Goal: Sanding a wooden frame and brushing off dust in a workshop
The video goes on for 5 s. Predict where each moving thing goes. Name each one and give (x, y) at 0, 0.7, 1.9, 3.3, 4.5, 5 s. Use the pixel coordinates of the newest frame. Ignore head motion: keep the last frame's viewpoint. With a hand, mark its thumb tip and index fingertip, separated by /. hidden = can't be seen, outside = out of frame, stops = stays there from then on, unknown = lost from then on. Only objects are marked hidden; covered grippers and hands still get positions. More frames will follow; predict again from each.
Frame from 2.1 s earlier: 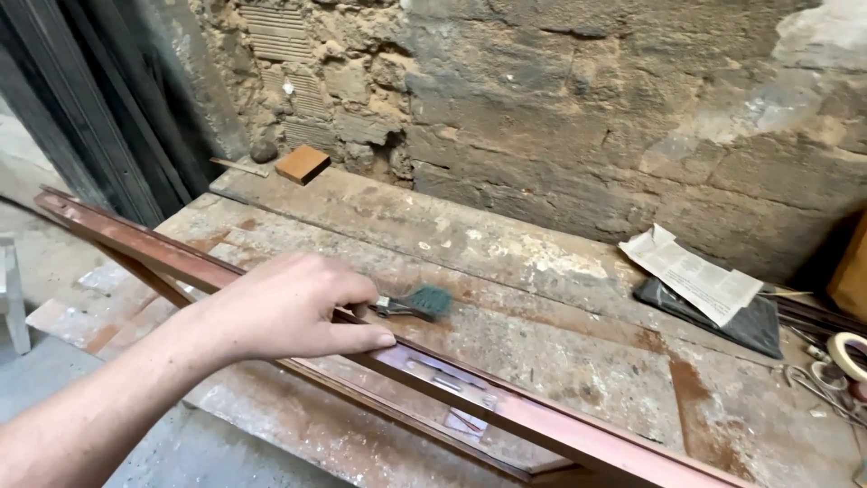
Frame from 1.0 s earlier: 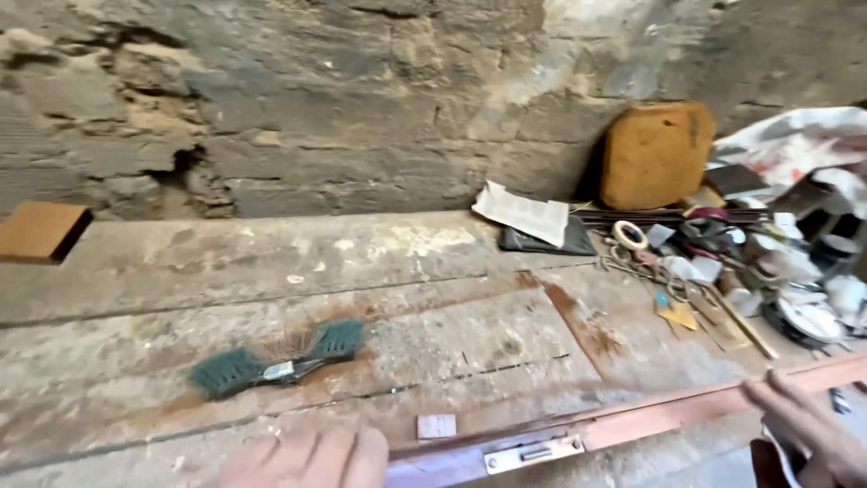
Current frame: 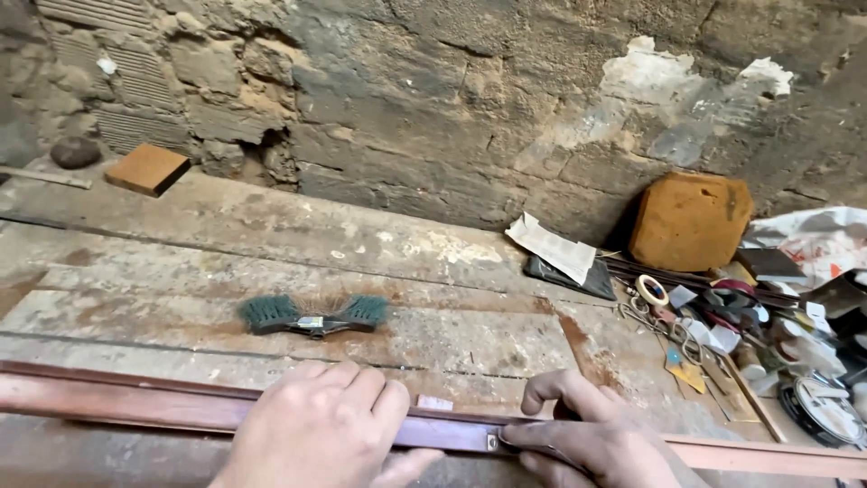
reddish wooden door frame: (515, 438) (503, 422) (510, 406) (501, 399) (499, 409) (514, 406)
pale sandpaper sheet: (535, 445) (503, 426) (563, 415) (506, 405) (531, 419) (590, 409)
left hand: (442, 450)/(379, 411) (440, 429)/(378, 397) (441, 415)/(374, 381) (437, 413)/(379, 374) (439, 422)/(376, 384) (439, 413)/(374, 380)
right hand: (525, 456)/(504, 446) (491, 433)/(473, 421) (555, 419)/(538, 404) (505, 413)/(478, 389) (539, 429)/(501, 407) (634, 424)/(560, 372)

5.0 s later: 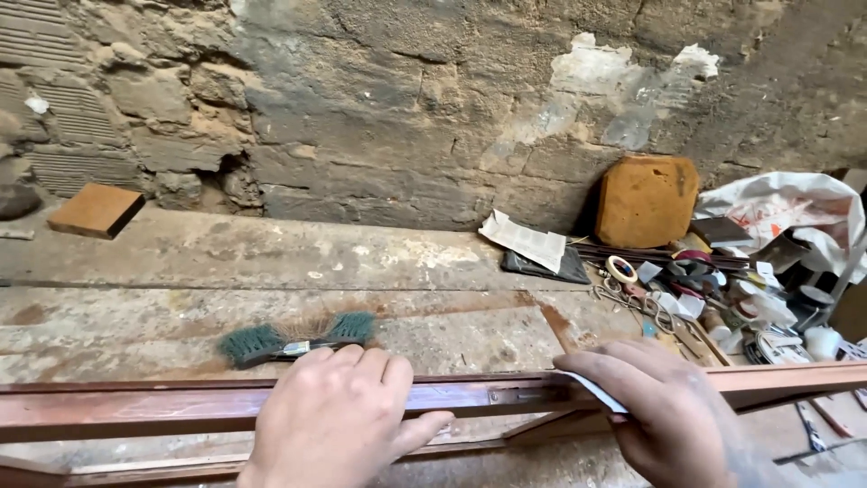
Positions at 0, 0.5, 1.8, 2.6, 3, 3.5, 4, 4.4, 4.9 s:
reddish wooden door frame: (522, 399) (492, 395) (522, 392) (516, 380) (516, 394) (520, 412) (532, 397) (534, 402) (530, 392)
pale sandpaper sheet: (593, 390) (530, 403) (645, 366) (598, 365) (578, 366) (563, 390) (458, 404) (441, 409) (488, 409)
left hand: (451, 417)/(382, 395) (453, 414)/(386, 391) (453, 416)/(383, 389) (439, 396)/(363, 374) (435, 403)/(377, 352) (441, 419)/(385, 387) (438, 412)/(378, 390) (425, 408)/(385, 389) (451, 398)/(386, 388)
right hand: (634, 398)/(561, 360) (525, 391)/(508, 373) (663, 393)/(623, 325) (604, 386)/(594, 346) (590, 382)/(578, 358) (578, 415)/(562, 375) (446, 429)/(445, 389) (435, 440)/(435, 385) (476, 397)/(464, 408)

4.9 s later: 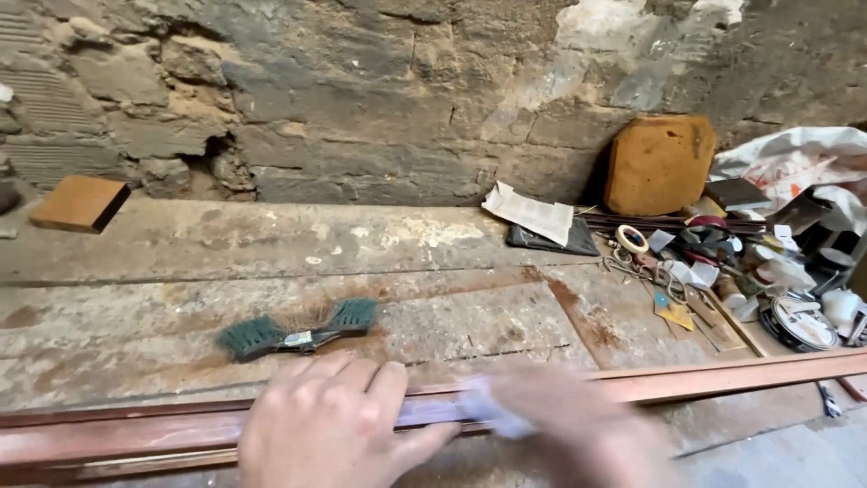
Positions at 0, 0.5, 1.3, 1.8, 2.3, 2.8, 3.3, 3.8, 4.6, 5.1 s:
reddish wooden door frame: (542, 397) (542, 407) (520, 373) (509, 377) (506, 379) (509, 366) (512, 365) (511, 366) (518, 360) (522, 355)
pale sandpaper sheet: (496, 408) (595, 385) (684, 263) (686, 239) (342, 460) (319, 418) (443, 386) (443, 384) (434, 384) (313, 379)
left hand: (455, 407)/(383, 398) (456, 417)/(388, 391) (439, 391)/(392, 339) (746, 294)/(689, 225) (443, 457)/(446, 426) (400, 433)/(411, 408) (469, 410)/(499, 385) (498, 412)/(505, 377) (472, 418)/(489, 366) (300, 427)/(371, 359)
right hand: (482, 396)/(470, 406) (602, 413)/(585, 358) (735, 254)/(700, 251) (648, 297)/(655, 237) (538, 328)/(523, 296) (590, 305)/(610, 351) (593, 301)/(621, 348) (596, 294)/(617, 348) (606, 295)/(629, 346) (616, 289)/(636, 346)

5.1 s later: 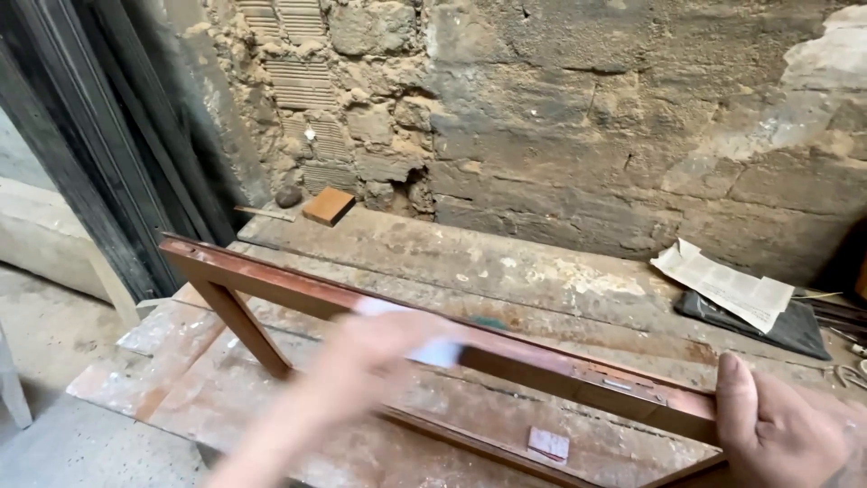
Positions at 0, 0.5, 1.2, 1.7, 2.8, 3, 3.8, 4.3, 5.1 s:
reddish wooden door frame: (610, 393) (607, 398) (621, 402) (614, 404) (617, 413) (617, 417) (619, 403) (615, 403) (606, 398)
pale sandpaper sheet: (412, 333) (377, 324) (518, 375) (407, 342) (423, 354) (522, 399) (490, 376) (374, 339) (478, 358)
left hand: (396, 367)/(454, 332) (392, 347)/(420, 327) (524, 405)/(568, 376) (404, 367)/(446, 340) (425, 380)/(457, 352) (480, 401)/(504, 377) (519, 411)/(535, 384) (380, 355)/(419, 331) (499, 385)/(527, 368)
right hand: (740, 353)/(762, 430) (740, 354)/(751, 436) (744, 365)/(720, 381) (750, 362)/(751, 423) (764, 367)/(753, 409) (760, 354)/(760, 438) (753, 360)/(731, 405) (747, 360)/(767, 452) (751, 354)/(749, 426)

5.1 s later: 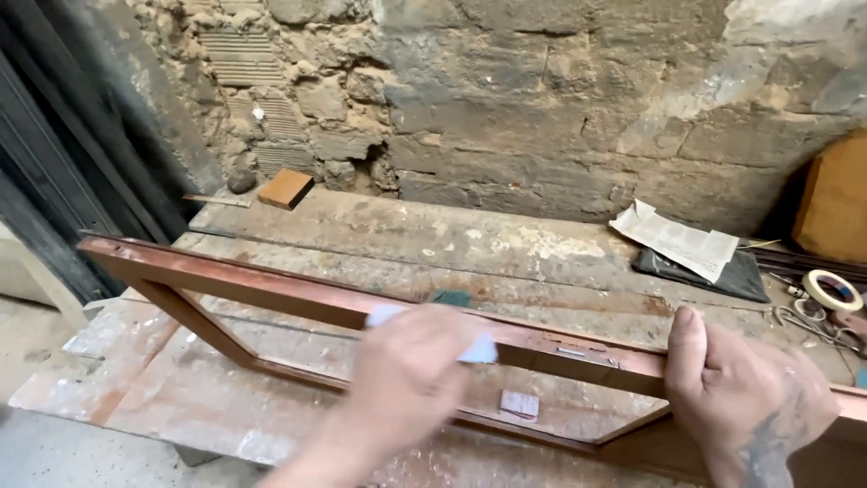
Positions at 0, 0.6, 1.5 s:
pale sandpaper sheet: (436, 333) (417, 335) (466, 357)
left hand: (459, 358)/(486, 339) (418, 357)/(462, 332) (526, 382)/(526, 378)

